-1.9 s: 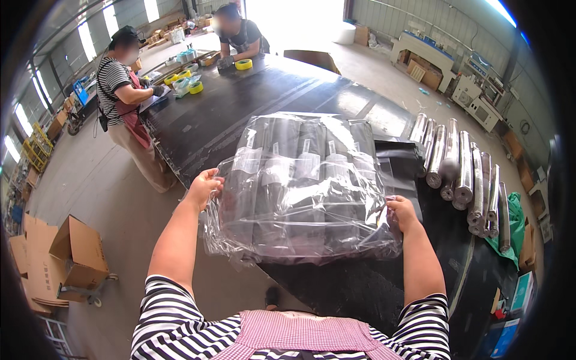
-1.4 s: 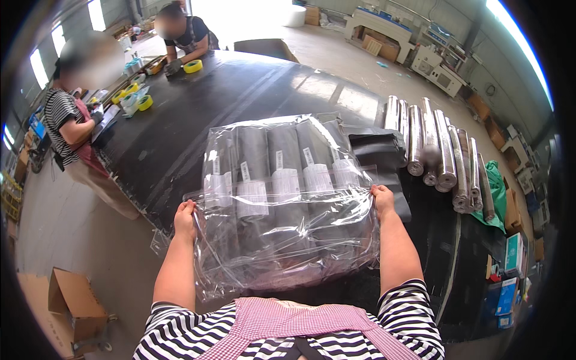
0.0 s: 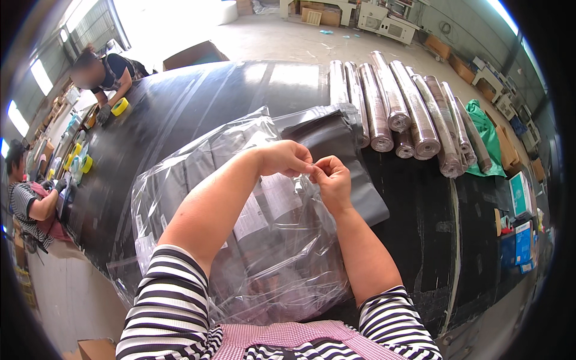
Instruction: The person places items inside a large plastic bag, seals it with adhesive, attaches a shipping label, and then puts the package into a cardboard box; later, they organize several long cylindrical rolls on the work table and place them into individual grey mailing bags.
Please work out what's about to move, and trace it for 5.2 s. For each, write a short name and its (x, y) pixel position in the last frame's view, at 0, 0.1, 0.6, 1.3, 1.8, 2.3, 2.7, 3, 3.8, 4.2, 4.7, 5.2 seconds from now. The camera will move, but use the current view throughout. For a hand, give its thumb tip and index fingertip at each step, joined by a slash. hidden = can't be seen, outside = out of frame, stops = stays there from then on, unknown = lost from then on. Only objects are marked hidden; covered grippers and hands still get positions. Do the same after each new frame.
large clear plastic bag of grey parcels: (248, 220) (247, 221) (234, 226) (190, 245) (193, 251) (195, 257) (220, 241) (218, 238) (173, 244) (200, 221) (220, 212) (187, 210)
thin adhesive liner strip: (311, 175) (312, 175) (142, 205) (118, 254) (113, 313) hidden hidden hidden hidden hidden hidden hidden
left hand: (314, 170)/(307, 168) (310, 168)/(303, 168) (98, 169)/(102, 170) (61, 270)/(62, 269) (88, 347)/(92, 348) (127, 312)/(121, 300) (155, 258)/(151, 240) (156, 257)/(156, 240) (134, 222)/(142, 208) (98, 242)/(98, 227) (78, 248)/(77, 237) (57, 219)/(65, 216)
right hand: (310, 165)/(315, 168) (312, 165)/(316, 169) (308, 182)/(314, 184) (196, 287)/(174, 252) (155, 290)/(148, 259) (204, 242)/(190, 207) (305, 182)/(301, 168) (309, 182)/(299, 171) (275, 235)/(270, 217) (272, 220)/(270, 210) (293, 224)/(301, 211) (225, 213)/(240, 193)

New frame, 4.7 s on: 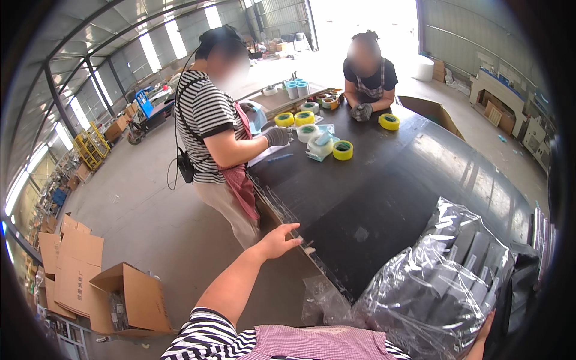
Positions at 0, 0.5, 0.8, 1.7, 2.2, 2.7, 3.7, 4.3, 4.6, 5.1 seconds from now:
white shipping label: hidden (295, 132) (305, 174) (318, 226) (335, 231) (344, 228) (339, 233) (329, 234) (328, 229) (335, 230)
light blue label backing paper: hidden (295, 132) (305, 174) (301, 240) (318, 247) (330, 244) (340, 214) (327, 201) (346, 224) (311, 248)
left hand: (298, 241)/(296, 224) (272, 179)/(276, 181) (303, 180)/(310, 184) (326, 215)/(340, 201) (338, 215)/(337, 218) (335, 217)/(346, 202) (333, 219)/(342, 211) (321, 209)/(323, 207) (324, 218)/(327, 216) (337, 215)/(334, 219)
right hand: (488, 314)/(490, 308) (495, 296)/(507, 287) (411, 252)/(416, 231) (334, 224)/(346, 211) (343, 232)/(365, 212) (356, 226)/(374, 209) (360, 232)/(377, 222) (340, 235)/(359, 214) (343, 232)/(348, 230) (351, 226)/(351, 228)

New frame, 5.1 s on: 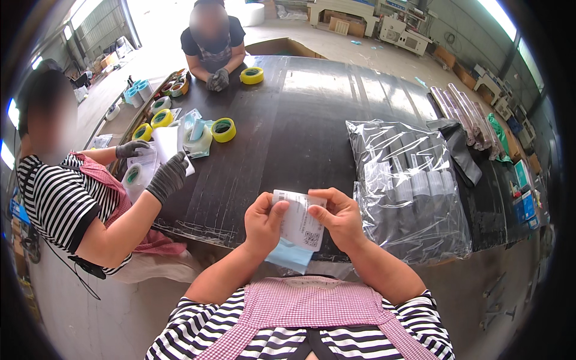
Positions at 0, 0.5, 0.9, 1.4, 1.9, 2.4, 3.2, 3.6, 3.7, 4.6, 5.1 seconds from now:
large clear plastic bag of grey parcels: (408, 187) (408, 187) (408, 187) (408, 187) (408, 187) (408, 187) (408, 187) (404, 191) (402, 191) (400, 195) (408, 247)
white shipping label: (300, 220) (354, 169) (407, 205) (408, 213) (433, 229) (435, 163) (409, 162) (409, 159) (407, 159) (412, 155) (430, 215)
light blue label backing paper: (290, 253) (298, 251) (216, 258) hidden hidden hidden hidden hidden hidden hidden hidden
left hand: (286, 203)/(284, 208) (287, 257)/(286, 240) (209, 262)/(207, 257) (188, 229)/(186, 227) (360, 255)/(376, 221) (427, 162)/(419, 144) (409, 167)/(404, 147) (343, 166)/(334, 171) (339, 171)/(336, 185) (347, 172)/(344, 177) (342, 276)/(335, 273)
right hand: (312, 205)/(312, 206) (380, 159)/(381, 156) (431, 198)/(431, 192) (431, 220)/(440, 205) (424, 237)/(428, 189) (445, 169)/(443, 152) (410, 165)/(410, 148) (445, 178)/(447, 177) (443, 184)/(438, 192) (441, 180)/(433, 181) (458, 196)/(456, 192)

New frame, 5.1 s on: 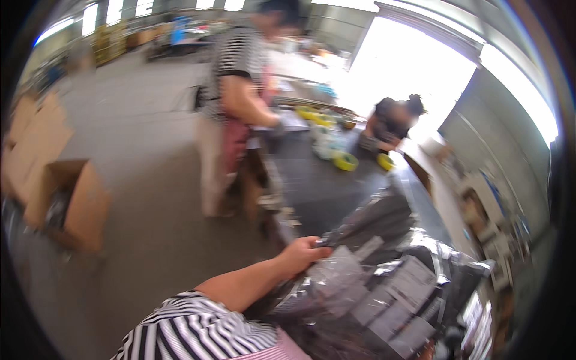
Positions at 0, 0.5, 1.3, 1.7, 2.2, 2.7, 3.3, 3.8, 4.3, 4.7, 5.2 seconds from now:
large clear plastic bag of grey parcels: (378, 292) (250, 263) (49, 173) (41, 180) (62, 209) (77, 227) (49, 195) (49, 195) (49, 195) hidden hidden
white shipping label: (411, 283) (346, 214) (69, 126) (49, 148) (63, 198) (81, 217) (53, 186) (53, 186) (53, 186) hidden hidden
left hand: (333, 252)/(327, 253) (95, 262)/(107, 263) unknown
right hand: (428, 330)/(428, 328) (403, 238)/(397, 231) (124, 114)/(125, 116) (78, 156)/(80, 158) (94, 224)/(92, 227) (107, 245)/(120, 250) (91, 212)/(95, 189) (103, 249)/(113, 241) (142, 281)/(154, 280) (167, 287)/(179, 286) (187, 343)/(194, 346)

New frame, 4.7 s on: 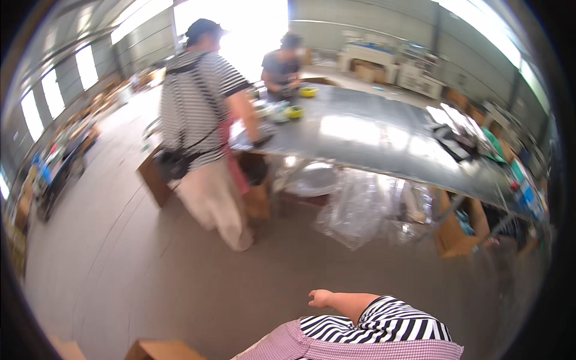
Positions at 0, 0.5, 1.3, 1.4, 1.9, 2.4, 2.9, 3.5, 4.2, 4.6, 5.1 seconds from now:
left hand: outside (259, 278)/(254, 272) (369, 217)/(375, 210) (382, 219)/(385, 212) (394, 201)/(394, 194) (357, 171)/(357, 166) (318, 148)/(316, 144) (319, 150)/(318, 145) (313, 149)/(313, 146) (329, 159)/(327, 156) (437, 167)/(435, 165)
right hand: (309, 304)/(310, 295) (362, 311)/(365, 308) (392, 286)/(393, 286) (403, 282)/(404, 283) (447, 191)/(447, 186) (444, 183)/(447, 183) (423, 175)/(431, 174) (414, 170)/(420, 165) (410, 173)/(417, 169) (422, 187)/(420, 184) (461, 202)/(460, 199)

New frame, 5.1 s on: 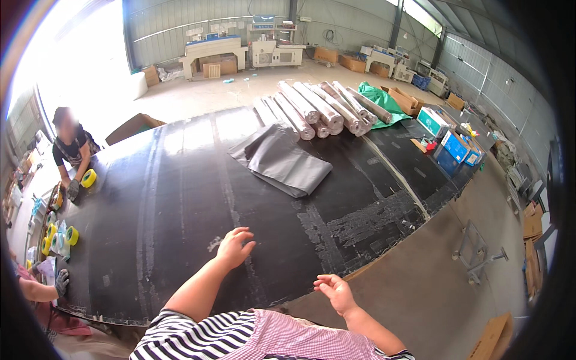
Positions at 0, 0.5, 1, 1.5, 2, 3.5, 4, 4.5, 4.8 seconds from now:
stack of grey mailing bags: (282, 160) (277, 165) (326, 191) (398, 173) (383, 147) stops
thin brown plastic-wrapped roll: (265, 112) (265, 112) (265, 112) (265, 112) (269, 123) (259, 187) (263, 188) (254, 191) (252, 193)
patterned brown plastic-wrapped roll: (279, 115) (279, 115) (279, 115) (279, 115) (279, 115) (277, 186) stops
patterned brown plastic-wrapped roll: (352, 101) (352, 101) (352, 101) (352, 101) (352, 101) (352, 100) (362, 99) (306, 203) (286, 207)
left hand: (254, 244)/(252, 236) (299, 192)/(295, 181) (363, 228)/(361, 226) (393, 223)/(402, 208) (291, 151)/(280, 146) (294, 253)/(264, 227) (300, 251)/(269, 230) (290, 240)/(262, 220) (292, 245)/(261, 225)
right hand: (322, 285)/(319, 278) (405, 279)/(400, 280) (379, 214)/(374, 217) (413, 202)/(411, 203) (365, 171)/(363, 160) (357, 113)/(365, 108) (374, 109)/(371, 111) (343, 225)/(334, 233) (349, 150)/(351, 139)

